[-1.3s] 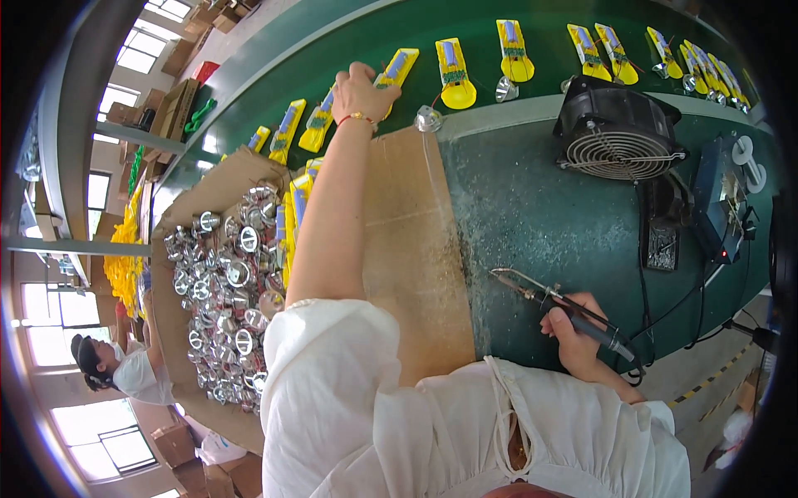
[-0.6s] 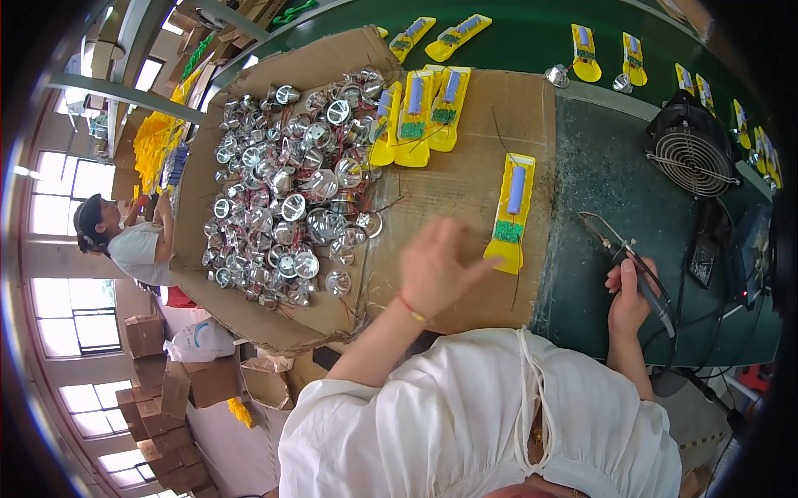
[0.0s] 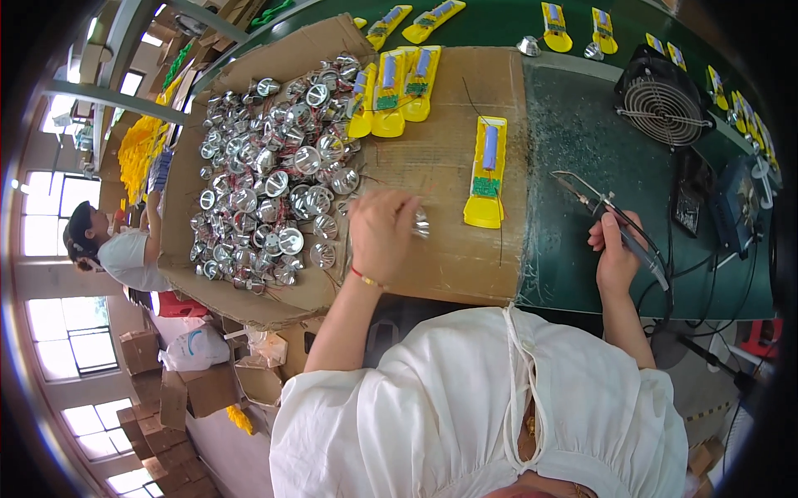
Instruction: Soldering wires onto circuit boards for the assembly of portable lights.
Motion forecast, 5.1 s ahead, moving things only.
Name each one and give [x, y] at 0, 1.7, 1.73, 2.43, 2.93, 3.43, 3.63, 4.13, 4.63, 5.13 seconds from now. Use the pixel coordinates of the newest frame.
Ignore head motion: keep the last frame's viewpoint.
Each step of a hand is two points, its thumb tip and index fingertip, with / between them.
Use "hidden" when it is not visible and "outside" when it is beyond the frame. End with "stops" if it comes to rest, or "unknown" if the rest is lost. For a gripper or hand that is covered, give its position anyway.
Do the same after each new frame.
soldering iron with solder feeder: [621, 229] [582, 241] [582, 241] [582, 239] [576, 233] [575, 229] [581, 229] [596, 228] [625, 232] [620, 233]
yellow light housing with battery and circuit board: [487, 172] [487, 172] [487, 172] [487, 172] [487, 172] [487, 172] [487, 172] [488, 171] [517, 103] [552, 20]
yellow light housing with battery and circuit board: [433, 20] [433, 20] [433, 20] [433, 20] [433, 20] [433, 20] [433, 20] [433, 20] [433, 20] [488, 25]
silver reflector with wires: [418, 224] [469, 238] [470, 238] hidden hidden hidden [461, 228] [460, 231] [504, 157] [530, 34]
silver reflector with wires: hidden [410, 197] [410, 197] [388, 157] stops
left hand: [415, 198]/[411, 199] [472, 205]/[464, 211] [472, 205]/[464, 211] [478, 211]/[470, 212] [473, 205]/[468, 205] [469, 205]/[464, 207] [471, 204]/[464, 208] [467, 204]/[459, 206] [495, 131]/[488, 139] [482, 45]/[476, 20]
right hand: [608, 211]/[606, 210] [563, 227]/[565, 222] [563, 227]/[565, 222] [563, 222]/[564, 218] [554, 220]/[555, 216] [552, 214]/[553, 214] unknown

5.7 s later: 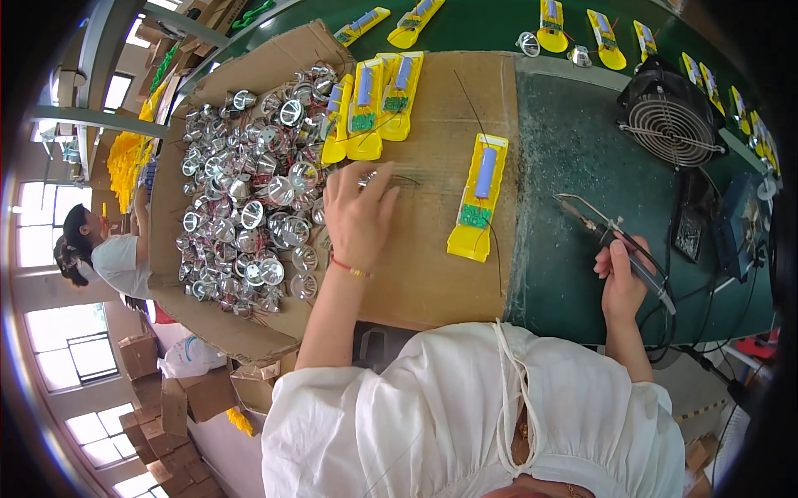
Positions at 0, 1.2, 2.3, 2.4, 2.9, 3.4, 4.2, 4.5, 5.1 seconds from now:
soldering iron with solder feeder: [627, 256] [565, 284] [577, 280] [579, 281] [565, 269] [566, 269] [604, 268] [603, 268] [611, 259]
yellow light housing with battery and circuit board: [480, 197] [480, 197] [480, 197] [480, 197] [480, 197] [480, 197] [524, 41] [538, 29] [538, 29]
yellow light housing with battery and circuit board: [416, 20] [416, 20] [416, 20] [416, 20] [416, 20] [416, 20] [416, 20] [463, 16] [479, 183]
silver reflector with wires: [368, 181] hidden hidden [429, 250] [445, 266] [444, 267] [519, 65] [529, 45] [529, 45]
left hand: [389, 189]/[390, 173] [463, 228]/[458, 225] [460, 232]/[456, 226] [456, 245]/[454, 232] [461, 229]/[452, 232] [462, 227]/[452, 232] [502, 46]/[491, 47] [464, 43]/[453, 19] [361, 211]/[361, 199]
right hand: [619, 238]/[615, 233] [541, 270]/[548, 262] [557, 268]/[563, 259] [559, 267]/[564, 258] [541, 254]/[545, 246] [544, 255]/[547, 247] [585, 253]/[592, 246] [586, 252]/[592, 248] [601, 244]/[602, 236]

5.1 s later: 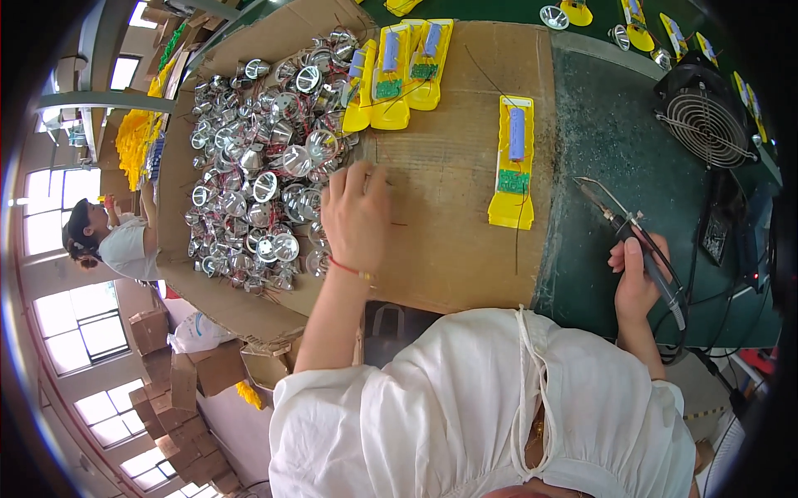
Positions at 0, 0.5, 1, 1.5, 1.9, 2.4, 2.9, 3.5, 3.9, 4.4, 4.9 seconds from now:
soldering iron with solder feeder: [641, 253] [615, 270] [599, 244] [602, 241] [614, 253] [613, 258] [602, 257] [633, 265] [643, 260] [639, 260] [651, 272]
yellow light housing with battery and circuit board: [514, 162] [514, 162] [514, 162] [514, 162] [514, 162] [514, 162] [514, 162] [511, 160] [533, 25] [556, 15] [556, 15]
yellow light housing with battery and circuit board: [390, 77] [390, 77] [390, 77] [390, 77] [390, 77] [390, 77] [390, 77] [390, 77] [390, 77] [386, 88] [480, 203]
silver reflector with wires: hidden [478, 250] [474, 246] [471, 245] [472, 244] [481, 244] [484, 244] [481, 243] [527, 70] [531, 36] [531, 36]
left hand: [381, 187]/[381, 173] [477, 203]/[473, 200] [495, 196]/[483, 199] [495, 196]/[484, 201] [495, 196]/[487, 197] [492, 203]/[490, 196] [495, 195]/[489, 196] [490, 192]/[482, 190] [522, 39]/[509, 43] [413, 125]/[396, 141] [428, 225]/[412, 220]
right hand: [633, 236]/[633, 228] [594, 253]/[601, 243] [575, 229]/[580, 223] [577, 223]/[581, 218] [594, 234]/[595, 227] [590, 239]/[593, 232] [579, 237]/[583, 232] [617, 245]/[616, 240] [631, 241]/[629, 237] [626, 242]/[625, 240] [638, 250]/[635, 244]

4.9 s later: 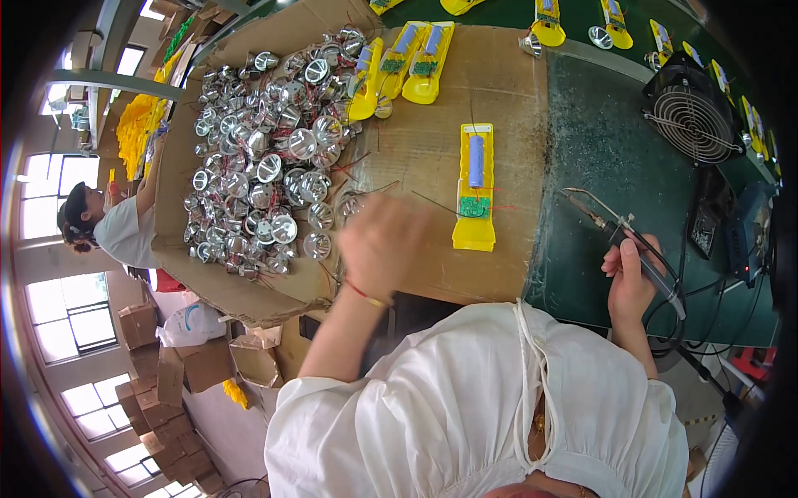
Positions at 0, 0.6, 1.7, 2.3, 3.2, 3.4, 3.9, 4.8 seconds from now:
soldering iron with solder feeder: [641, 259] [579, 269] [573, 261] [605, 258] [624, 263] [625, 257] [640, 240] [590, 262]
yellow light housing with battery and circuit board: [475, 187] [475, 187] [475, 187] [479, 181] [635, 18] stops
yellow light housing with battery and circuit board: outside outside outside outside outside outside [497, 169] [497, 169]
left hand: [425, 209]/[410, 203] [457, 230]/[452, 233] [465, 223]/[455, 230] [461, 221]/[453, 225] outside [502, 20]/outside [456, 183]/[439, 151] [473, 206]/[466, 209]
right hand: [627, 237]/[624, 233] [554, 255]/[561, 249] [546, 246]/[549, 243] [584, 239]/[586, 235] [606, 242]/[611, 241] [610, 243]/[615, 240] [631, 224]/[628, 222] [564, 244]/[571, 239]

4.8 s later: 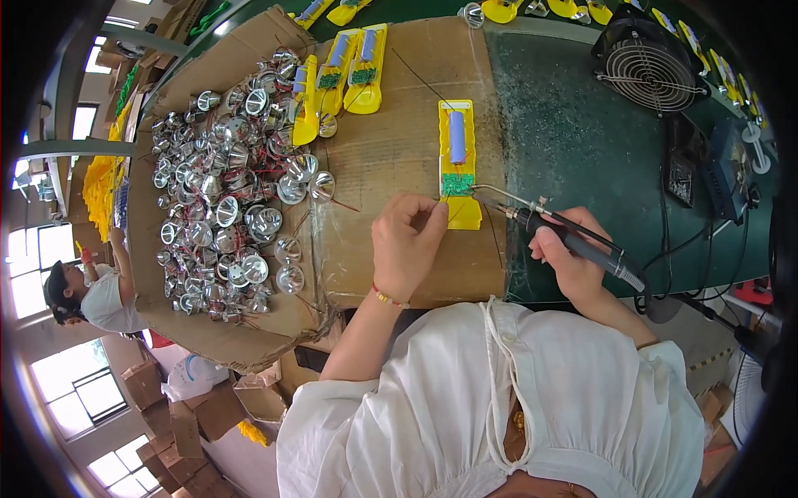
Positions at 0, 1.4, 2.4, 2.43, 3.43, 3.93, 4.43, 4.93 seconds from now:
soldering iron with solder feeder: [571, 240] [578, 237] [593, 235] [596, 233] [610, 217] [610, 227] [605, 233] [560, 237]
yellow light housing with battery and circuit board: [365, 68] [365, 68] [365, 68] [365, 68] [417, 116] [442, 162] stops
left hand: [440, 207]/[435, 210] [446, 203]/[440, 202] [447, 196]/[439, 199] [448, 195]/[439, 198] [434, 147]/[423, 157] [336, 150]/[333, 148] [349, 143]/[342, 144] [431, 197]/[425, 200]
right hand: [541, 228]/[547, 221] [547, 223]/[549, 218] [567, 215]/[569, 210] [569, 214]/[570, 209] [593, 199]/[591, 197] [591, 205]/[589, 202] [586, 212]/[585, 209] [523, 223]/[530, 214]

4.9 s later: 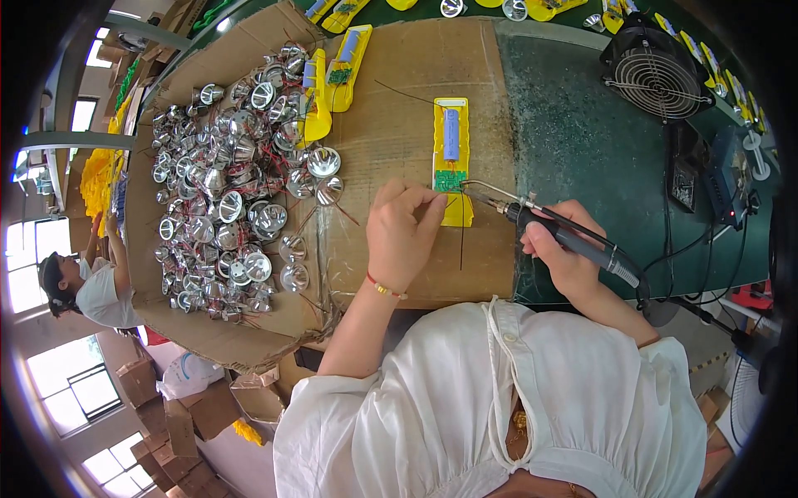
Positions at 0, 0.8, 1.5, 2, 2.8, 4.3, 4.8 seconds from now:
soldering iron with solder feeder: [569, 239] [580, 234] [563, 228] [574, 224] [617, 227] [625, 239] [584, 252]
yellow light housing with battery and circuit board: [451, 161] [451, 161] [451, 161] [451, 161] outside outside hidden
silver reflector with wires: [329, 190] [329, 190] [329, 190] [329, 190] hidden [372, 214] [441, 232]
left hand: [440, 197]/[434, 200] [440, 197]/[434, 197] [437, 196]/[433, 200] [434, 194]/[431, 201] [515, 22]/[509, 24] [389, 200]/[388, 195] [463, 216]/[458, 219]
right hand: [533, 225]/[539, 216] [548, 217]/[553, 212] [527, 209]/[530, 206] [543, 209]/[546, 204] [593, 205]/[596, 204] [603, 218]/[604, 210] [550, 236]/[555, 230]

